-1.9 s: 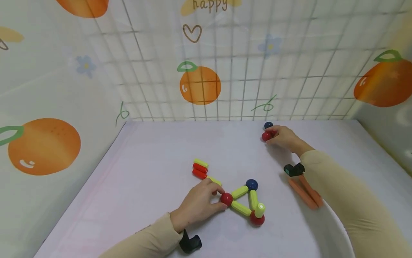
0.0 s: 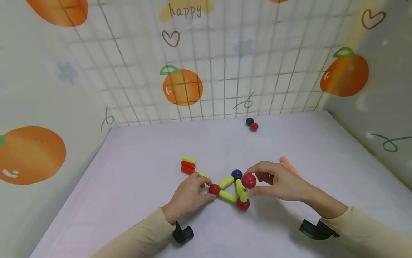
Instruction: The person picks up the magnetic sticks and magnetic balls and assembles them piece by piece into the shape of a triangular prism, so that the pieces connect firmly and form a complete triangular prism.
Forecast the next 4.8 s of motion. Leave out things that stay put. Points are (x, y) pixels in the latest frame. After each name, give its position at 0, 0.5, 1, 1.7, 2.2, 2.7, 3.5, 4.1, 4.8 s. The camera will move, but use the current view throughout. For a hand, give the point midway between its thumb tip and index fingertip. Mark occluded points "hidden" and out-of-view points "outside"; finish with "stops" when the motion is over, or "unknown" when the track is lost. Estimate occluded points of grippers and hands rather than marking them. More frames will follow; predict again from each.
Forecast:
magnetic stick-and-ball triangle frame: (232, 190) (232, 190) (233, 190) (236, 191) (237, 192) (237, 191) (238, 181) stops
red magnetic ball: (248, 181) (247, 185) (251, 182) (250, 165) (251, 165) (251, 165) (257, 166) stops
short yellow magnetic stick: hidden hidden (179, 191) (179, 191) (178, 190) (176, 189) (173, 190) (190, 185) (220, 181)
left hand: (212, 191) (212, 192) (214, 198) (226, 209) (193, 187) (173, 192) (166, 194) (185, 191) (219, 186)
right hand: (246, 183) (245, 188) (251, 194) (253, 185) (251, 182) (250, 185) stops

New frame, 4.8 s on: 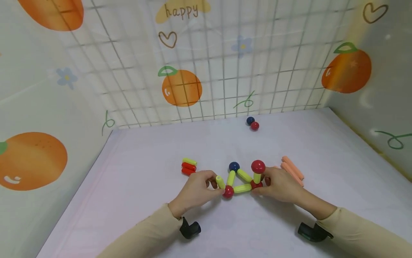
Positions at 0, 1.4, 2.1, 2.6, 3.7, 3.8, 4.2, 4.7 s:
red magnetic ball: (258, 167) (256, 163) (251, 155) stops
red magnetic ball: (254, 126) (254, 126) (254, 126) (254, 126) (253, 124) (254, 123) (257, 146) (254, 180)
short yellow magnetic stick: (220, 183) (237, 194) (247, 190) (242, 190) stops
left hand: (220, 188) (230, 200) (222, 178) (220, 182) stops
right hand: (254, 187) (254, 184) (258, 162) (257, 128) (253, 127) (253, 126) (254, 149) (251, 183)

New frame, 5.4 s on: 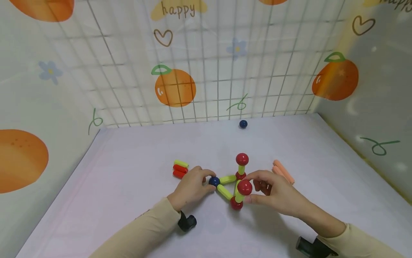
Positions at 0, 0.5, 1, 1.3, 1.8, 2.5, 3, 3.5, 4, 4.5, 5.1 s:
magnetic stick-and-ball triangle frame: (231, 186) (231, 186) (232, 185) (232, 184) (226, 177) stops
red magnetic ball: (242, 159) (242, 159) (244, 161) (246, 162) (242, 168) (245, 165) stops
red magnetic ball: (245, 187) (235, 186) (232, 184) (226, 180) (212, 163) stops
short yellow magnetic stick: (239, 197) (239, 197) (228, 188) (222, 183) (213, 176) stops
left hand: (214, 183) (215, 170) (232, 184) (227, 181) (213, 165) stops
right hand: (242, 192) (248, 170) (241, 164) (242, 166) (240, 171) (242, 170) (242, 170) (242, 169) (242, 169) (245, 168) (288, 172)

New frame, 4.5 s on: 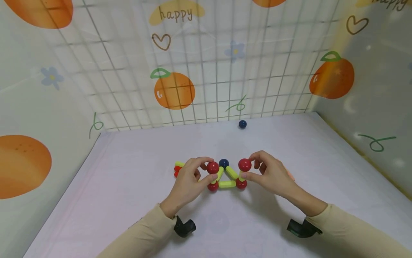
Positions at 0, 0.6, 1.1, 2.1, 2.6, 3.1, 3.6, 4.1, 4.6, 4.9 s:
long peach magnetic stick: (285, 170) (285, 170) (285, 170) (285, 169) (286, 162) (262, 170) (239, 181) (235, 182) (232, 180) (232, 180)
right hand: (245, 169) (288, 172) (292, 177) (291, 178) (292, 171) (272, 178) (248, 188) (243, 188) stops

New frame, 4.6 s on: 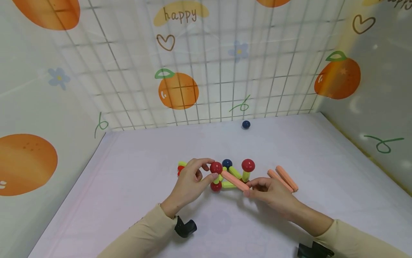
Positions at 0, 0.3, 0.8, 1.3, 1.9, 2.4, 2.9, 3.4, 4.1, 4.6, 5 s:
short red magnetic stick: hidden hidden hidden hidden hidden (185, 175) (185, 176) (182, 182) (188, 183) (206, 170) (226, 166)
left hand: (215, 169) (215, 169) (215, 170) (214, 170) (207, 171) (179, 171) (182, 178) (180, 185) (186, 184) (203, 172) (224, 168)
right hand: (243, 189) (245, 188) (243, 183) (241, 182) (247, 170) stops

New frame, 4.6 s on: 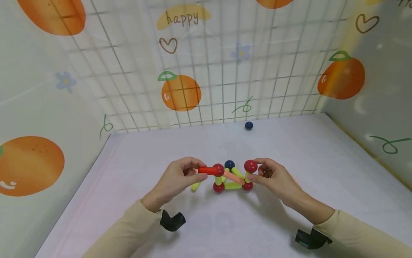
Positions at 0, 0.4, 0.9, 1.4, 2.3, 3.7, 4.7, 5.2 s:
magnetic stick-and-ball triangle frame: (232, 178) (232, 178) (232, 178) (232, 178) (233, 178) (231, 184) (226, 172) (226, 171)
red magnetic ball: (250, 166) (250, 166) (250, 166) (251, 166) (250, 166) (224, 185) (211, 163) (210, 162)
red magnetic ball: (218, 170) (218, 170) (218, 170) (218, 170) (218, 170) (224, 157) (231, 146) (232, 146)
short yellow magnetic stick: (218, 181) (218, 181) (218, 181) (218, 181) hidden hidden (213, 174) (212, 172)
long peach magnetic stick: (234, 178) (234, 178) (234, 178) (234, 178) (234, 178) hidden (221, 165) (221, 165)
short red magnetic stick: (208, 171) (228, 167) (234, 167) (234, 167) (234, 168) (224, 167) (221, 154) (221, 153)
left hand: (205, 173) (226, 169) (231, 168) (231, 168) (222, 169) (228, 184) (210, 163) (197, 183)
right hand: (247, 169) (247, 169) (246, 169) (245, 170) (246, 185) (245, 188) (240, 186) (239, 186)

